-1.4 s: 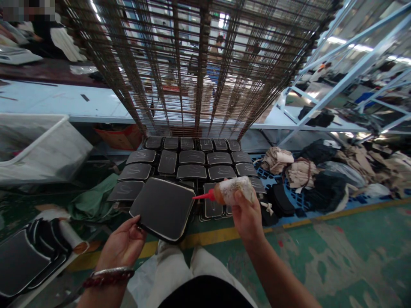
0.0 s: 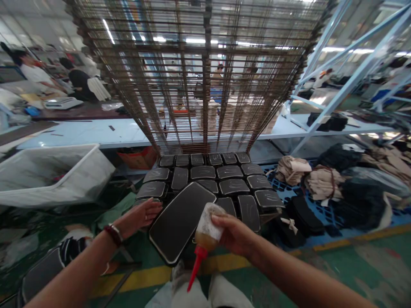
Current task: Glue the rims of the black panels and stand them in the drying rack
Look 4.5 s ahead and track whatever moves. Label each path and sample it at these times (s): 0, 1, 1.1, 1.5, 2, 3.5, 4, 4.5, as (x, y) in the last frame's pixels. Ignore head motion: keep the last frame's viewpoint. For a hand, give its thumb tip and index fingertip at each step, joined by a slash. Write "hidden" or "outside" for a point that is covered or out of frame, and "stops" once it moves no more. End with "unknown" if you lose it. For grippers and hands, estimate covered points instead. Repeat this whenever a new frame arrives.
glue bottle with red nozzle: (209, 229) (246, 197) (246, 200) (249, 201) (242, 212) (219, 242) (218, 201) (218, 195)
black rounded panel: (182, 221) (176, 245) (175, 246) (175, 249) (175, 251) (172, 232) (193, 236) (184, 233)
left hand: (157, 205)/(162, 206) (158, 237)/(172, 209) (158, 235)/(172, 209) (163, 236)/(172, 214) (170, 232)/(176, 217) (165, 222)/(166, 215) (183, 226)/(186, 217) (176, 224)/(178, 215)
right hand: (211, 219)/(206, 216) (250, 195)/(251, 184) (251, 197)/(251, 189) (253, 196)/(254, 192) (246, 207)/(245, 203) (226, 232)/(224, 224) (218, 201)/(224, 193) (220, 195)/(225, 187)

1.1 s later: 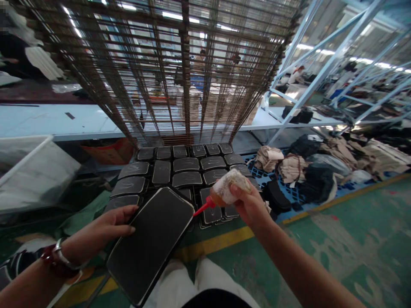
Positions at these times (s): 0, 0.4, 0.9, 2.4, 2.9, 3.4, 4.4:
glue bottle with red nozzle: (227, 189) (230, 189) (223, 200) (200, 232) (200, 192) (200, 187) (208, 212)
black rounded panel: (152, 244) (152, 247) (152, 249) (149, 229) (173, 231) (164, 229) (148, 209)
left hand: (134, 235)/(149, 206) (139, 235)/(150, 210) (148, 230)/(154, 213) (142, 219)/(143, 212) (163, 221)/(166, 211) (156, 220)/(157, 211) (144, 212)/(144, 211)
right hand: (232, 185)/(232, 177) (234, 184)/(234, 181) (227, 196)/(227, 192) (207, 222)/(206, 214) (200, 192)/(206, 184) (202, 186)/(207, 178) (206, 207)/(213, 207)

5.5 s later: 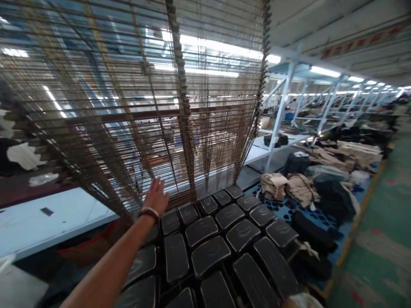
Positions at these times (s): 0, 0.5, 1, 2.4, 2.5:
hinged wire rack shelf: (170, 111) (174, 116) (192, 192) (207, 261) (201, 262)
left hand: (167, 192)/(164, 181) (172, 159)/(168, 154) (183, 200)/(180, 197) outside outside

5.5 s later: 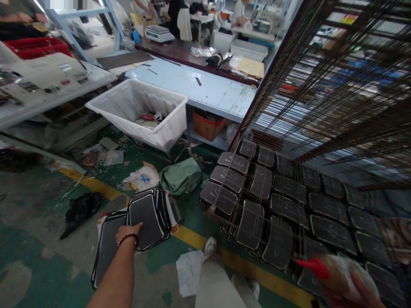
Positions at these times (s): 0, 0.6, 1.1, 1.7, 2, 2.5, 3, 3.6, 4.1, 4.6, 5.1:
glue bottle with red nozzle: hidden (351, 280) outside hidden hidden hidden hidden hidden hidden hidden hidden
black rounded panel: (145, 222) (202, 239) (321, 276) outside outside outside outside outside outside outside outside

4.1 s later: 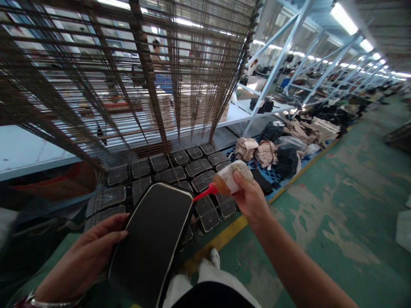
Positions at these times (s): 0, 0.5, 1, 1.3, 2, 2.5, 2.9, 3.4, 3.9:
glue bottle with red nozzle: (231, 181) (222, 189) (213, 207) (211, 215) (217, 199) (214, 208) (204, 223) (209, 212) (197, 233)
black rounded panel: (152, 242) (155, 239) (152, 230) (148, 225) (150, 224) (150, 227) stops
left hand: (132, 234)/(132, 218) (140, 230)/(138, 215) (135, 222)/(136, 210) (129, 220)/(127, 211) (128, 236)/(135, 220) (127, 242)/(133, 227) (124, 243)/(130, 227) (124, 244)/(128, 229) (123, 245)/(127, 230)
right hand: (235, 173)/(235, 171) (225, 183)/(226, 180) (215, 206)/(218, 191) (212, 218)/(216, 196) (221, 198)/(225, 180) (218, 207)/(222, 191) (209, 223)/(212, 205) (213, 213)/(218, 195) (201, 234)/(205, 213)

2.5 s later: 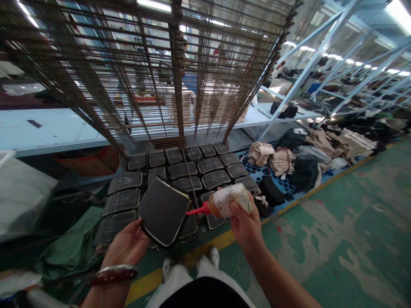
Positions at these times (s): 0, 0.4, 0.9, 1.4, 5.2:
glue bottle with red nozzle: (228, 202) (217, 214) (223, 206) (209, 223) hidden
black rounded panel: (164, 210) (162, 210) (162, 211) (161, 211) (142, 224)
left hand: (144, 220)/(149, 208) (142, 219)/(148, 207) (142, 221)/(146, 209) (141, 221)/(144, 210) (126, 215)/(123, 216)
right hand: (233, 201)/(237, 188) (223, 215)/(226, 200) (227, 206)/(233, 192) (213, 224)/(218, 206) unknown

